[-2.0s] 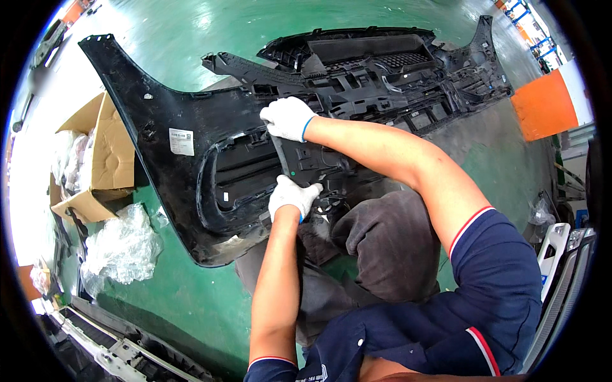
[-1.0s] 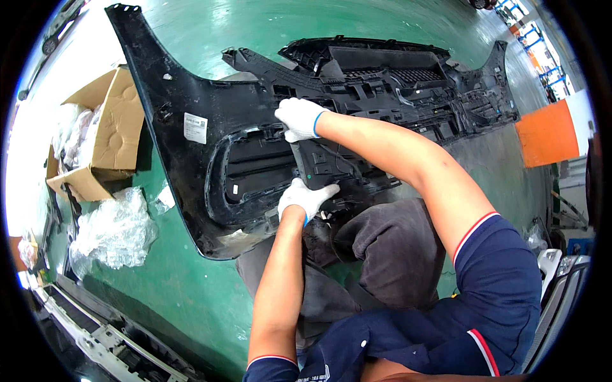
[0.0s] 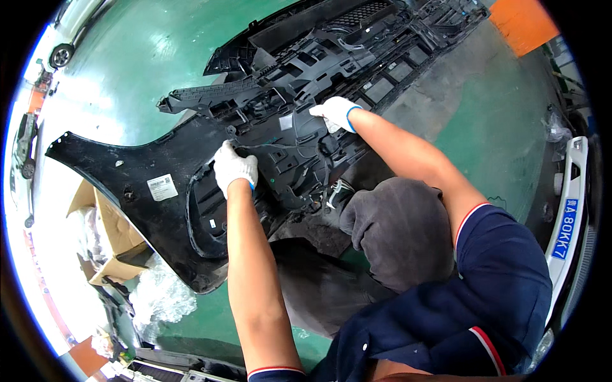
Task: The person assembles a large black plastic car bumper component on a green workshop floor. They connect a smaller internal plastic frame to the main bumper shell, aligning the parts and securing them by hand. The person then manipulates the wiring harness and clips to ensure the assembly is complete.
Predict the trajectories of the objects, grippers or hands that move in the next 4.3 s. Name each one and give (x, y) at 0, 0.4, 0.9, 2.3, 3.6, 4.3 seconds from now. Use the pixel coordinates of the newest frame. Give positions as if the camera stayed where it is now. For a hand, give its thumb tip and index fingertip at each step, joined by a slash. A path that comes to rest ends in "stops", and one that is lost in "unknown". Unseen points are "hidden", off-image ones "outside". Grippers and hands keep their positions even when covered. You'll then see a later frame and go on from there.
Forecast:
black plastic inner bumper frame: (282, 100) (286, 94) (280, 97) (282, 98) (273, 101) (267, 99)
black wiring harness: (298, 146) (298, 146) (298, 146) (298, 146) (296, 151) (285, 154)
left hand: (248, 158)/(227, 143) (255, 146)/(224, 127) (243, 145)/(220, 130) (234, 148)/(227, 129) (264, 150)/(247, 162) (270, 152)/(255, 158)
right hand: (310, 111)/(322, 122) (298, 103)/(311, 109) (295, 99)/(307, 110) (290, 112)/(311, 110) (313, 151)/(312, 146) (300, 150)/(299, 152)

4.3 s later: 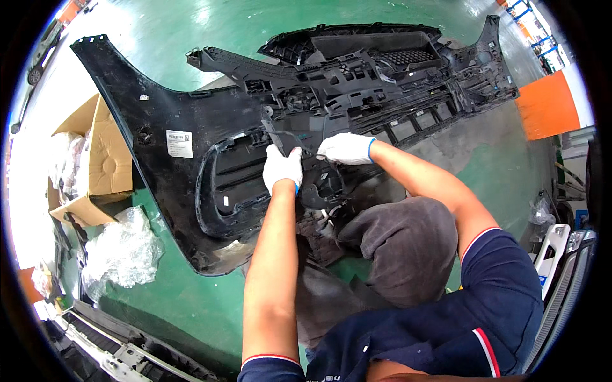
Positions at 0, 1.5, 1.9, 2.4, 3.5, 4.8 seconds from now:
left hand: (297, 149)/(277, 149) (309, 164)/(294, 164) (307, 167)/(290, 166) (307, 167)/(290, 167) (255, 135)/(251, 127) (254, 137)/(257, 118)
right hand: (327, 157)/(323, 159) (271, 138)/(275, 134) (266, 138)/(273, 135) (266, 135)/(273, 133) (254, 135)/(258, 130) (325, 159)/(324, 157)

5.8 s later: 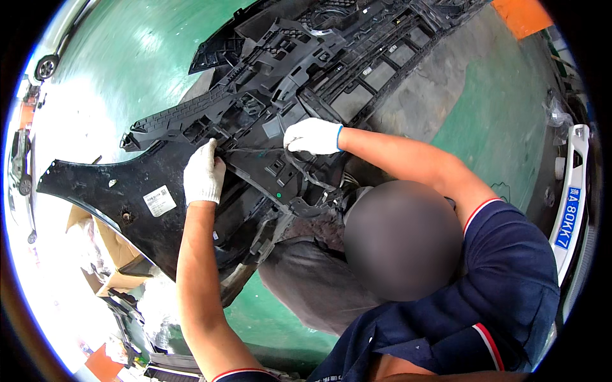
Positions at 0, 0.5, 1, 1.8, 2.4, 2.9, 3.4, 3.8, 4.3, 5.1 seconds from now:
black wiring harness: (285, 150) (281, 150) (285, 149) (281, 150) (286, 163) (284, 162) (286, 162) (285, 151) stops
right hand: (291, 149)/(290, 147) (289, 149)/(284, 147) (293, 149)/(290, 146) (287, 149)/(290, 155) (231, 157)/(236, 150) (222, 154)/(225, 148) (219, 150)/(224, 146) (231, 152)/(229, 145) (230, 148)/(229, 144) (221, 152)/(217, 150)

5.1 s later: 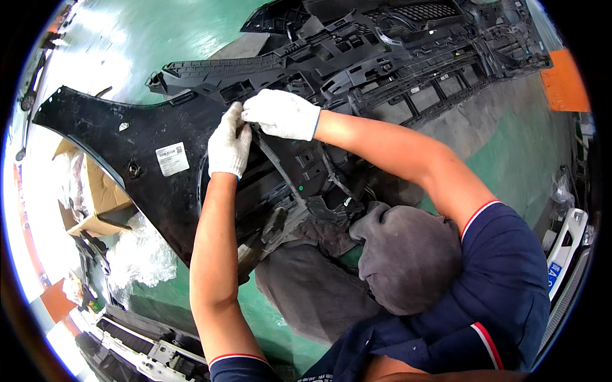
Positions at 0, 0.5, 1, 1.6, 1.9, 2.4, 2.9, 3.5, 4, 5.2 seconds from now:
black wiring harness: (320, 148) (323, 150) (321, 155) (319, 154) (317, 155) (326, 160) (329, 165) (325, 169) (324, 168) (315, 152)
left hand: (246, 126)/(240, 108) (248, 124)/(246, 113) (248, 126)/(246, 116) (243, 124)/(244, 115) (242, 123)/(243, 114) (249, 136)/(248, 128) (248, 135)/(248, 125) (246, 134)/(245, 125) (244, 132)/(245, 122) (242, 125)/(249, 121)
right hand: (256, 124)/(251, 120) (268, 121)/(271, 116) (263, 122)/(266, 120) (258, 120)/(262, 119) (258, 121)/(265, 118) (265, 131)/(262, 125) (271, 132)/(275, 130) (264, 126)/(267, 127) stops

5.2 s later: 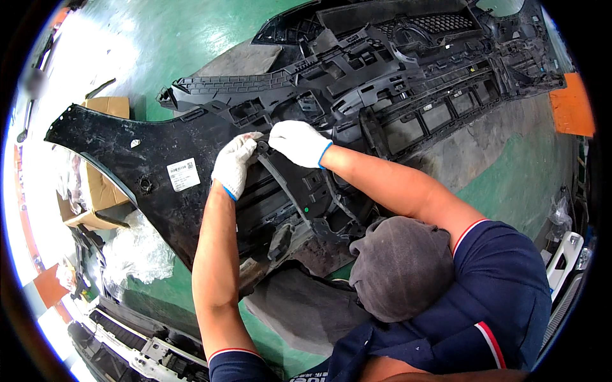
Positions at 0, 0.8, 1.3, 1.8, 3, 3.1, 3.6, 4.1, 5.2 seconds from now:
black plastic inner bumper frame: (319, 101) (321, 101) (322, 100) (318, 100) (323, 102) (323, 101) (322, 98) (321, 102) (331, 118)
large black car bumper shell: (300, 135) (301, 135) (301, 133) (299, 133) (301, 134) (301, 133) (300, 131) (300, 134) (342, 140)
black wiring harness: (323, 172) (324, 171) (324, 172) (321, 175) (328, 171) (328, 171) (332, 165) (342, 156) (381, 173)
left hand: (252, 140)/(259, 135) (254, 141)/(258, 134) (255, 140)/(261, 132) (264, 146)/(265, 132) (252, 132)/(259, 128) (249, 128)/(257, 125) (265, 140)/(264, 140) (269, 140)/(266, 139) (298, 178)/(294, 168)
right hand: (271, 141)/(276, 141) (271, 141)/(275, 141) (271, 140)/(274, 139) (272, 138)/(275, 138) (270, 139)/(274, 138) (272, 136)/(275, 136) (289, 120)/(292, 119) (318, 127)/(318, 119) (363, 164)/(366, 160)

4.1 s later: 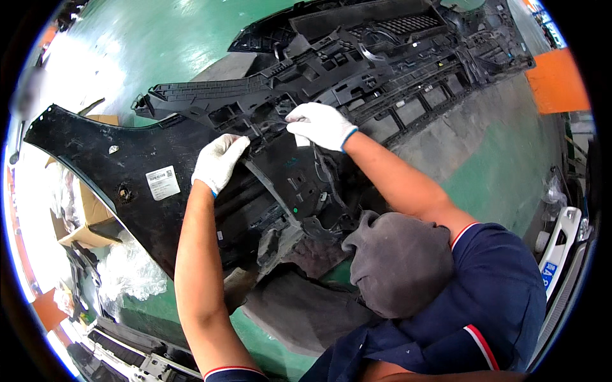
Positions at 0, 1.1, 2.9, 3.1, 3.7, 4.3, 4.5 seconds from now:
black plastic inner bumper frame: (295, 103) (304, 118) (297, 141) (291, 137) (288, 136) (285, 134) (283, 134)
large black car bumper shell: (275, 136) (310, 135) stops
black wiring harness: (314, 148) (352, 161) (336, 174) stops
left hand: (246, 143)/(244, 143) (277, 178)/(273, 169) (239, 206)/(233, 207) (239, 205)/(235, 202) (250, 203)/(240, 187) (240, 212)/(232, 187) (240, 215)/(229, 186)
right hand: (292, 127)/(293, 120) (341, 161)/(345, 157) (335, 185)/(334, 180) (335, 182)/(334, 177) (338, 194)/(335, 182) (322, 197)/(323, 181) (322, 197)/(324, 182)

